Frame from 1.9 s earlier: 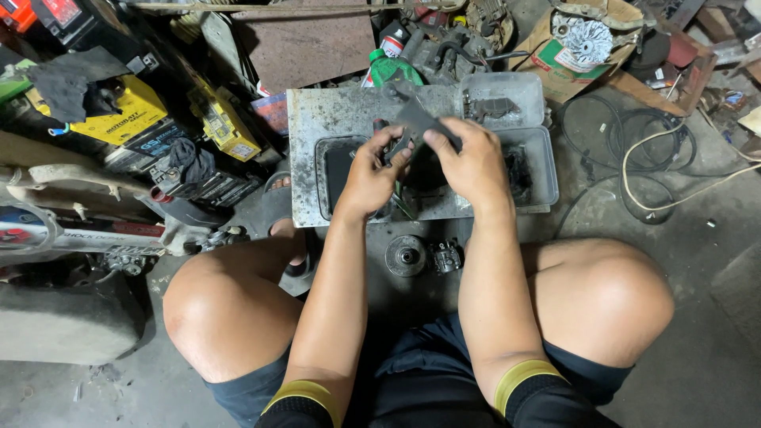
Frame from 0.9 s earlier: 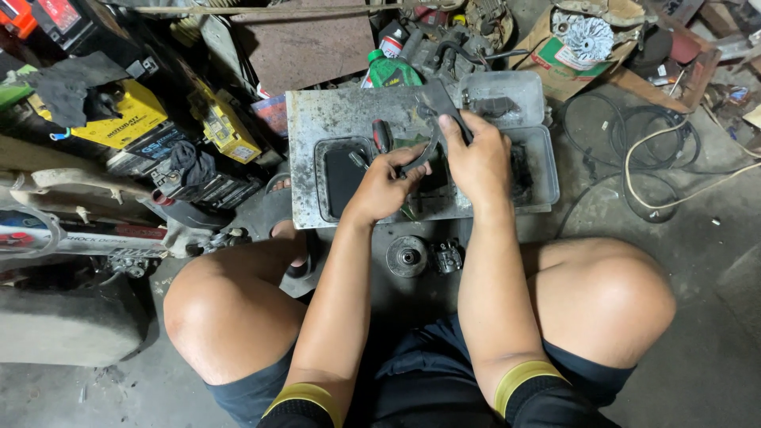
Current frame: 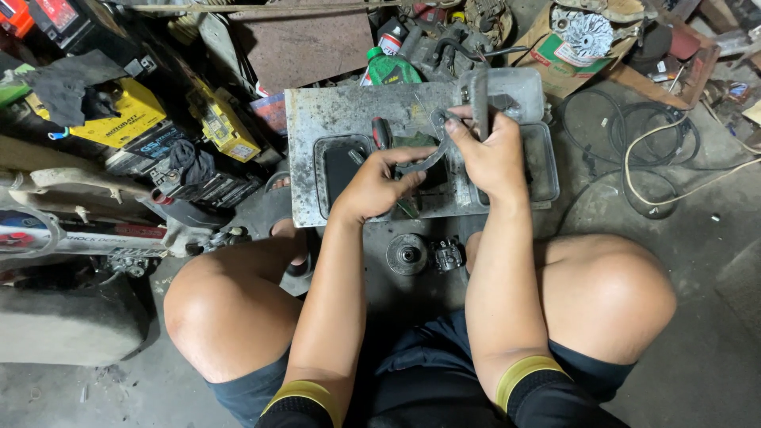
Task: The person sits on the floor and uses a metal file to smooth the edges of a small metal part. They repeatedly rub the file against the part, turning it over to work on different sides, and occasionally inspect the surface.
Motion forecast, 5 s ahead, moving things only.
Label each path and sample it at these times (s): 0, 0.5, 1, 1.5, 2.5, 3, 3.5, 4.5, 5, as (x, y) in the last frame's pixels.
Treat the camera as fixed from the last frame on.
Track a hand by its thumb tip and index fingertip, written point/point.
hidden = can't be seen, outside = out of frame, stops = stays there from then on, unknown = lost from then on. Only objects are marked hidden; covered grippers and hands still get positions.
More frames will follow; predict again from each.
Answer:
flat dark gray file: (479, 105) (474, 104) (440, 138) (454, 146) (448, 150) (436, 156) (455, 148) (432, 151) (423, 154)
curved metal bracket with pins: (436, 151) (410, 134) (396, 138) (403, 146) (394, 149) (395, 151) (386, 145) (395, 145) (398, 142)
left hand: (425, 172)/(436, 147) (406, 137)/(411, 135) (389, 134)/(395, 136) (394, 139)/(398, 139) (385, 143)/(386, 142) (390, 148)/(391, 147) (375, 135)/(377, 136) (387, 133)/(400, 140) (385, 131)/(403, 136)
right hand: (451, 120)/(453, 109) (442, 116)/(452, 105) (434, 135)/(441, 135) (442, 137)/(452, 134) (435, 147)/(447, 144) (429, 150)/(440, 145) (445, 145)/(455, 141) (427, 152)/(453, 132) (417, 155)/(444, 135)

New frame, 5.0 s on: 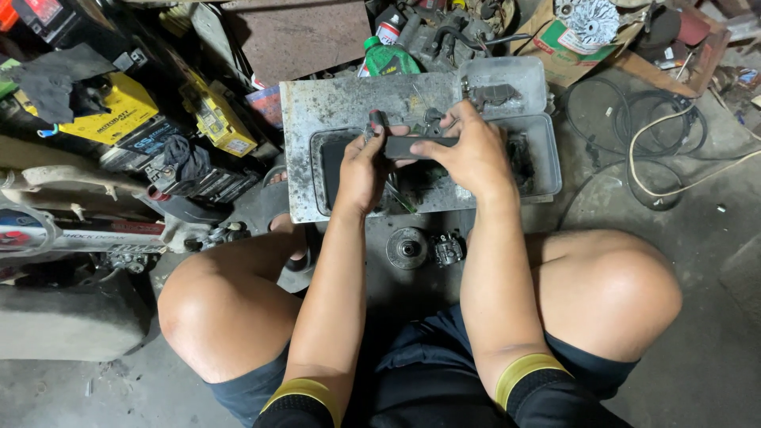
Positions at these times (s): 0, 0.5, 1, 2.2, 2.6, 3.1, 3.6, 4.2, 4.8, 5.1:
flat dark gray file: (423, 147) (428, 144) (441, 142) (435, 158) (433, 164) (459, 120) (438, 129) (432, 116) (428, 167) (421, 176)
curved metal bracket with pins: (397, 136) (396, 135) (396, 140) (385, 156) (383, 159) (379, 157) (379, 156) (378, 117) (385, 168) (382, 180)
left hand: (384, 124)/(402, 129) (382, 125)/(402, 126) (375, 124)/(398, 126) (358, 134)/(357, 131) (370, 136)/(356, 125) (359, 128)/(367, 135) (361, 128)/(371, 132) (377, 123)/(387, 110) (395, 142)/(404, 154) (399, 153)/(402, 167)
right hand: (417, 149)/(445, 128) (423, 146)/(451, 127) (433, 142)/(466, 125) (423, 159)/(454, 135) (421, 167)/(450, 141) (453, 116)/(454, 119) (409, 174)/(413, 140) (406, 145)/(411, 124) (410, 171)/(418, 160) (402, 182)/(411, 168)

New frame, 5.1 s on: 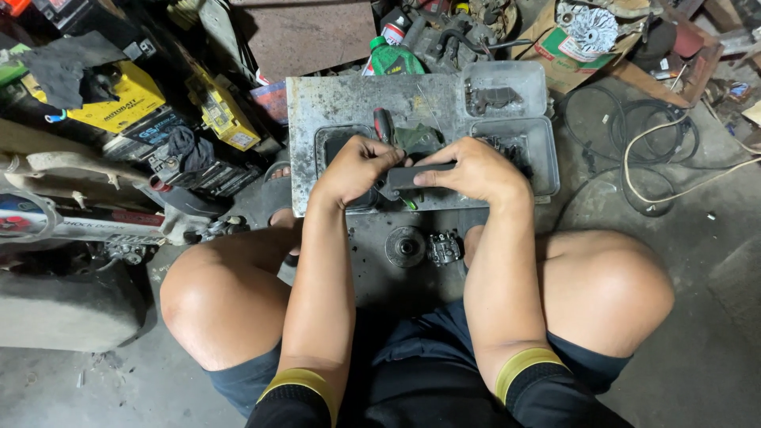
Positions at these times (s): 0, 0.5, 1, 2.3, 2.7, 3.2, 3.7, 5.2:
flat dark gray file: (423, 176) (420, 176) (415, 174) (450, 143) (430, 136) (433, 145) (428, 153) (440, 125)
curved metal bracket with pins: (385, 178) (379, 178) (379, 181) (374, 118) (374, 122) (375, 121) (369, 121) (377, 126)
left hand: (403, 152)/(405, 166) (396, 154)/(397, 169) (396, 156)/(397, 169) (375, 115)/(378, 119) (384, 119)/(385, 118) (387, 119)/(389, 114) (385, 122)/(386, 125) (375, 121)/(380, 118)
right hand: (405, 181)/(414, 168) (408, 178)/(416, 171) (401, 178)/(412, 171) (450, 143)/(452, 144) (429, 135)/(434, 142) (432, 142)/(436, 142) (429, 148)/(435, 144) (450, 119)/(444, 140)

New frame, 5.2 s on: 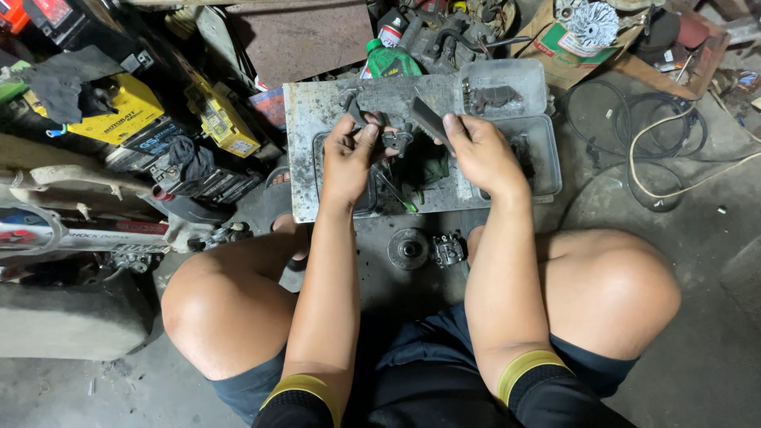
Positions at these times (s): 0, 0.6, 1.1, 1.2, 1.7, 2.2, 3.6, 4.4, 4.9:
flat dark gray file: (438, 126) (432, 137) (442, 113) (443, 113) (413, 135) (413, 134) (433, 114) (470, 101) (448, 109)
curved metal bracket with pins: (373, 128) (372, 122) (368, 121) (366, 122) (367, 121) (367, 120) (372, 142) (407, 134) (401, 130)
left hand: (372, 123)/(376, 120) (377, 122)/(383, 119) (368, 119)/(374, 117) (362, 117)/(371, 117) (371, 119)/(381, 120) (371, 117)/(381, 117) (366, 127)/(393, 126) (358, 117)/(416, 127) (390, 125)/(401, 122)
right hand: (447, 119)/(442, 140) (435, 125)/(437, 144) (454, 106)/(448, 125) (458, 106)/(448, 125) (412, 135)/(421, 143) (416, 136)/(423, 144) (433, 126)/(430, 118) (443, 108)/(448, 110) (427, 118)/(432, 127)

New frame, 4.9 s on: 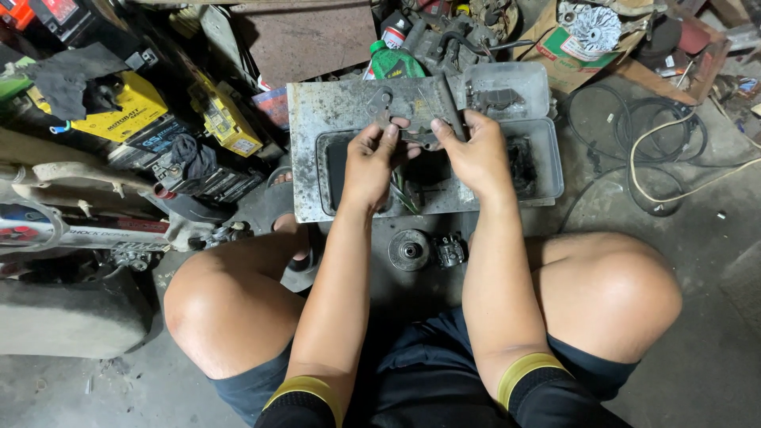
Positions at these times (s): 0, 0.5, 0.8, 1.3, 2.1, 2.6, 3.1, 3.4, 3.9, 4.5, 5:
flat dark gray file: (451, 111) (414, 131) (412, 119) (414, 118) (417, 119) (407, 121) (407, 122) (406, 122) (450, 94) (467, 98) (452, 92)
curved metal bracket with pins: (403, 131) (403, 146) (404, 142) (404, 142) (391, 129) (382, 129) (384, 131) (381, 128) (403, 126) (422, 128) (402, 117)
left hand: (392, 126)/(404, 124) (390, 126)/(404, 136) (394, 130)/(407, 142) (396, 131)/(407, 141) (388, 126)/(396, 150) (385, 128)/(390, 149) (392, 131)/(396, 149) (378, 126)/(389, 148) (400, 128)/(404, 152) (421, 138)/(421, 148) (377, 124)/(396, 133)
right hand: (430, 120)/(434, 129) (419, 127)/(420, 124) (419, 123)/(427, 126) (416, 121)/(425, 128) (425, 127)/(433, 129) (410, 133)/(418, 132) (412, 130)/(417, 133) (411, 133)/(420, 132) (453, 100)/(445, 109) (441, 115)/(448, 113) (450, 102)/(434, 121)

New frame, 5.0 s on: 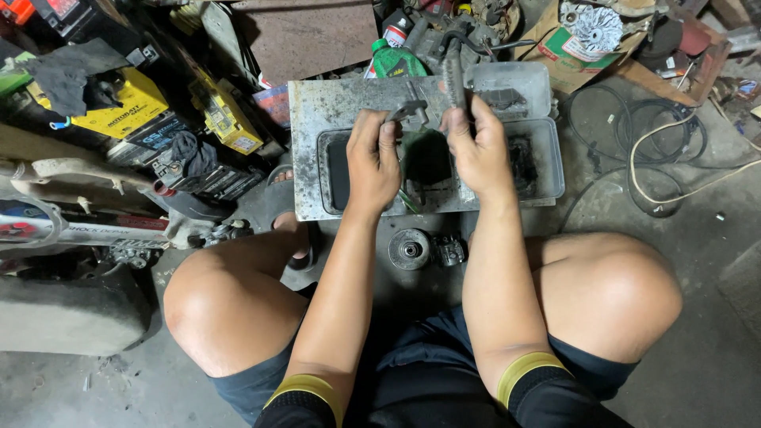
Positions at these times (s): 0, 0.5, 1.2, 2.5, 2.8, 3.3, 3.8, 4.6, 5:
flat dark gray file: (455, 89) (460, 100) (443, 99) (430, 116) (413, 106) (410, 105) (422, 109) (441, 106) (503, 88)
curved metal bracket with pins: (405, 114) (414, 119) (394, 116) (389, 109) (380, 108) (390, 112) (402, 116) (418, 122) (424, 119)
left hand: (380, 121)/(400, 130) (392, 124)/(410, 146) (381, 120)/(398, 128) (379, 104)/(393, 109) (373, 111)/(381, 100) (393, 117)/(389, 105) (402, 123)/(400, 104) (417, 133)/(420, 114) (413, 132)/(422, 108)
right hand: (454, 100)/(438, 118) (440, 116)/(437, 109) (458, 113)/(432, 130) (429, 120)/(428, 107) (426, 121)/(421, 86) (412, 120)/(420, 90) (420, 117)/(432, 95) (432, 105)/(448, 86) (486, 93)/(484, 79)

